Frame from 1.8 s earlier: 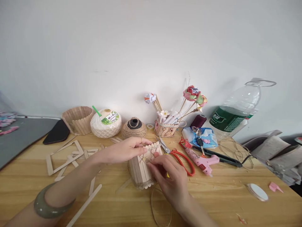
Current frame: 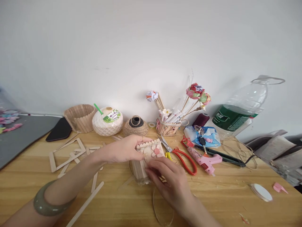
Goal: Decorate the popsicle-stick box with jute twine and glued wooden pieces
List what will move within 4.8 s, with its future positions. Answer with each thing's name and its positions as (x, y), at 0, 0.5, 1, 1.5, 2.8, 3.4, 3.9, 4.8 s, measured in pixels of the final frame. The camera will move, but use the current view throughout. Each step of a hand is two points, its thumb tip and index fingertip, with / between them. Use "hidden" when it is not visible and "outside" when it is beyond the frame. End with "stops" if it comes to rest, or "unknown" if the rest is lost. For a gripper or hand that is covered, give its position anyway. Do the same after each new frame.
popsicle-stick box: (145, 162) (144, 154) (146, 155) (146, 156) (144, 153) (144, 152) (144, 154) (146, 155)
length of jute twine: (153, 195) (157, 187) (154, 199) (154, 200) (158, 190) (170, 162) (141, 162) (144, 155)
left hand: (146, 158)/(161, 146) (140, 149)/(154, 136) (141, 147)/(157, 137) (140, 152)/(157, 138) (139, 149)/(152, 140) (138, 149)/(152, 140) (138, 152)/(154, 136) (138, 149)/(152, 150)
right hand: (150, 169)/(146, 167) (158, 164)/(155, 166) (156, 166)/(155, 173) (153, 167)/(154, 175) (152, 166)/(150, 169) (188, 167)/(185, 170) (152, 153)/(148, 153) (156, 148)/(154, 145)

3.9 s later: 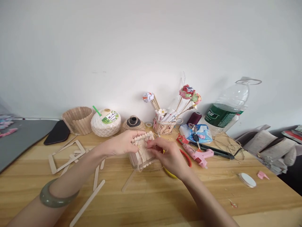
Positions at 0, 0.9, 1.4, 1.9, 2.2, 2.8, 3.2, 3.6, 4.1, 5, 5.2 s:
length of jute twine: (140, 158) (143, 152) (143, 150) (134, 156) (139, 152) (153, 141) (145, 152) (144, 154) (143, 154) (150, 167) (153, 167)
left hand: (137, 149)/(152, 134) (137, 146)/(150, 147) (138, 145)/(151, 143) (136, 145)/(151, 144) (135, 145)/(153, 143) (135, 146)/(151, 133) (137, 145)/(148, 136) (136, 145)/(148, 136) (136, 145)/(148, 139) (145, 150)/(144, 150) (146, 150)/(143, 151)
right hand: (150, 149)/(147, 150) (154, 145)/(151, 142) (154, 145)/(150, 143) (145, 160)/(140, 158) (145, 155)/(144, 160) (155, 143)/(151, 141) (149, 150)/(144, 150) (147, 154)/(145, 148) (146, 160)/(144, 153) (154, 151)/(153, 152) (172, 138)/(168, 134)

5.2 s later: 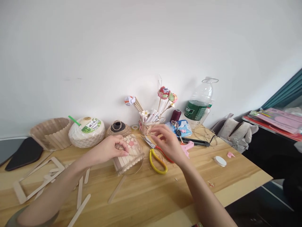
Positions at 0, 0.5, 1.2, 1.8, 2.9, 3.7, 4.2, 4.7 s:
popsicle-stick box: (128, 156) (127, 155) (128, 155) (136, 156) (161, 144) (160, 146) (161, 147) (158, 144)
length of jute twine: (139, 168) (139, 168) (138, 169) (140, 173) (147, 168) (152, 170) (155, 170) (144, 169)
pink hot glue gun: (186, 148) (186, 148) (177, 146) (182, 149) (195, 139) outside outside (213, 105)
left hand: (130, 152)/(128, 154) (131, 153)/(128, 155) (130, 153)/(129, 154) (137, 147)/(135, 149) (159, 132)/(157, 136) (159, 134)/(155, 138) (160, 136)/(155, 139) (157, 131)/(155, 136)
right hand: (154, 136)/(150, 134) (202, 141)/(194, 140) (181, 147)/(176, 144) (190, 148)/(184, 148) (194, 147)/(179, 142) outside outside/(296, 27) (215, 105)/(193, 109)

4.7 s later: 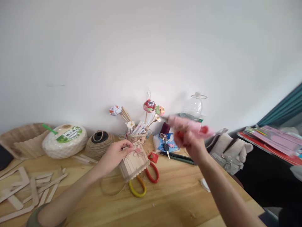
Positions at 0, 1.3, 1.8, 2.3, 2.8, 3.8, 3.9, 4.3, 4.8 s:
popsicle-stick box: (134, 161) (126, 164) (126, 164) (125, 164) (126, 164) (122, 165) (121, 166) (120, 166) (118, 170)
length of jute twine: (109, 193) (104, 181) (104, 181) (103, 182) (103, 182) (102, 173) (102, 173) (100, 173) (96, 175)
pink hot glue gun: (187, 127) (155, 165) (155, 166) (155, 167) (156, 163) (158, 157) (154, 164) (155, 169) (160, 162)
left hand: (135, 147)/(133, 151) (130, 149)/(130, 152) (130, 149)/(130, 152) (130, 149)/(130, 152) (130, 149)/(130, 152) (127, 150)/(125, 153) (126, 152)/(123, 155) (123, 153)/(121, 155) (123, 156)/(123, 158)
right hand: (187, 129)/(170, 128) (148, 170)/(154, 175) unknown

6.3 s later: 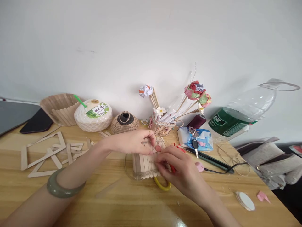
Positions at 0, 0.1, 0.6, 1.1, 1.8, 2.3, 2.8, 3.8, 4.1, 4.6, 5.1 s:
popsicle-stick box: (146, 161) (147, 162) (148, 163) (151, 161) (153, 158) (150, 158) (150, 160) (153, 158) stops
length of jute twine: (126, 165) (125, 166) (127, 167) (126, 167) (128, 166) (154, 145) (147, 146) (154, 156) (153, 158) (152, 153) (151, 153)
left hand: (153, 153)/(155, 147) (154, 157)/(155, 148) (154, 160)/(155, 148) (150, 149)/(156, 149) (164, 142)/(165, 141) (145, 141)/(150, 142) (134, 124)/(132, 137) (146, 156)/(153, 159) (142, 160)/(152, 155) (148, 163)/(154, 157) (147, 159)/(153, 158)
right hand: (159, 161)/(154, 165) (160, 161)/(154, 165) (162, 161)/(157, 163) (168, 152)/(172, 162) (161, 153)/(160, 145) (156, 165)/(152, 154) (156, 171)/(149, 158) (162, 166)/(158, 153) (162, 165)/(160, 161) (159, 162)/(154, 158) (159, 162)/(154, 158)

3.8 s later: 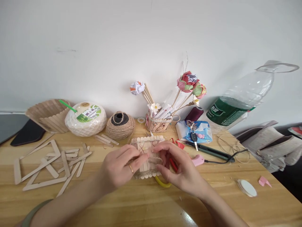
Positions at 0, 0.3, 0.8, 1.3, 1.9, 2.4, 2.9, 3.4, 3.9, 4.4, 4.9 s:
left hand: (142, 157)/(149, 159) (138, 161)/(148, 155) (144, 163)/(150, 157) (143, 159)/(149, 158) (141, 159)/(147, 161) (141, 159)/(148, 159) (139, 160)/(148, 159) (140, 161)/(149, 160) (138, 161)/(149, 160) (139, 164)/(151, 162) (140, 163)/(150, 163)
right hand: (160, 165)/(154, 152) (160, 164)/(157, 160) (155, 161)/(149, 158) (155, 161)/(150, 158) (156, 160)/(149, 158) (156, 158)/(151, 158) (156, 157)/(152, 157) (156, 158)/(150, 158) (156, 157)/(151, 157) (156, 157)/(151, 157) (155, 161)/(150, 158)

